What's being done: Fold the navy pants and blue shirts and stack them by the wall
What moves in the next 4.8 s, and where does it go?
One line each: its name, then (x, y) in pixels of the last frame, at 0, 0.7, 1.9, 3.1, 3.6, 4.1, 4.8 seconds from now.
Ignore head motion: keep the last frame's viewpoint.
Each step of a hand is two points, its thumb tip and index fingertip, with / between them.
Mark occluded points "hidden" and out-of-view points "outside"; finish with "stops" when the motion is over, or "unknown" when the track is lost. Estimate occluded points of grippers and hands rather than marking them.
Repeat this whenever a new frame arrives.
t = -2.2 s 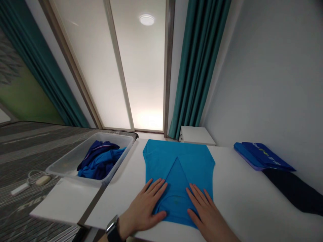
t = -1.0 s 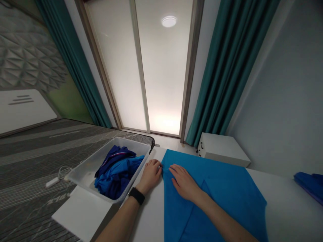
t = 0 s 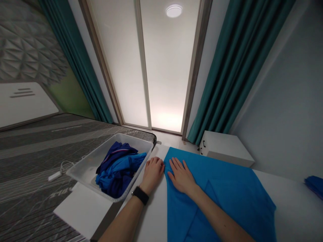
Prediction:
bright blue T-shirt with green logo: (215, 199) (215, 198) (213, 210) (213, 210) (213, 210) (213, 210) (215, 218)
left hand: (163, 165)/(163, 166) (163, 165)/(163, 166) (183, 191)/(181, 173) outside/(207, 211) outside/(207, 224) outside/(210, 235) outside
right hand: (168, 171)/(170, 160) (181, 163)/(179, 162) (184, 170)/(179, 162) (216, 221)/(215, 194) outside/(218, 212) outside/(219, 222) outside

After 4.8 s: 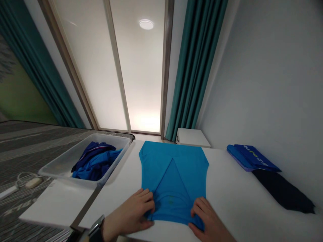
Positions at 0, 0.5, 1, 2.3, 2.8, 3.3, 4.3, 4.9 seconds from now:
bright blue T-shirt with green logo: (174, 179) (174, 179) (174, 177) (173, 183) (172, 171) (172, 172) (173, 185) (172, 185)
left hand: (152, 224)/(152, 216) (142, 212)/(151, 210) (148, 203)/(150, 206) (142, 222)/(144, 223) (154, 173)/(154, 173) (147, 184)/(149, 179) (139, 208)/(141, 210) (156, 187)/(156, 173)
right hand: (192, 223)/(191, 220) (207, 231)/(198, 220) (201, 222)/(197, 221) (209, 230)/(204, 231) (193, 176)/(189, 175) (200, 189)/(197, 183) (207, 217)/(200, 206) (185, 191)/(185, 177)

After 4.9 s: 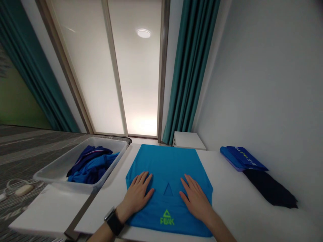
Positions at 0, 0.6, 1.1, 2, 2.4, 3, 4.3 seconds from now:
bright blue T-shirt with green logo: (169, 187) (169, 187) (169, 180) (168, 178) (168, 177) (168, 176) (168, 179)
left hand: (153, 189)/(153, 175) (151, 192)/(152, 180) (147, 158)/(146, 151) (142, 146)/(142, 147) (141, 145)/(140, 143) (142, 144)/(143, 145) (143, 144)/(143, 144)
right hand: (180, 192)/(181, 179) (181, 198)/(182, 184) (186, 165)/(187, 159) unknown

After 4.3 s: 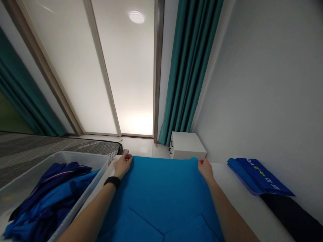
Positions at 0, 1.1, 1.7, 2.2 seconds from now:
bright blue T-shirt with green logo: (164, 203) (166, 223) (167, 218) (169, 215)
left hand: (131, 157)/(131, 157) (117, 189)/(118, 186) (117, 186)/(119, 185) (116, 184)/(119, 183)
right hand: (200, 161)/(198, 162) (214, 200)/(210, 194) (212, 196)/(211, 190) (212, 196)/(210, 190)

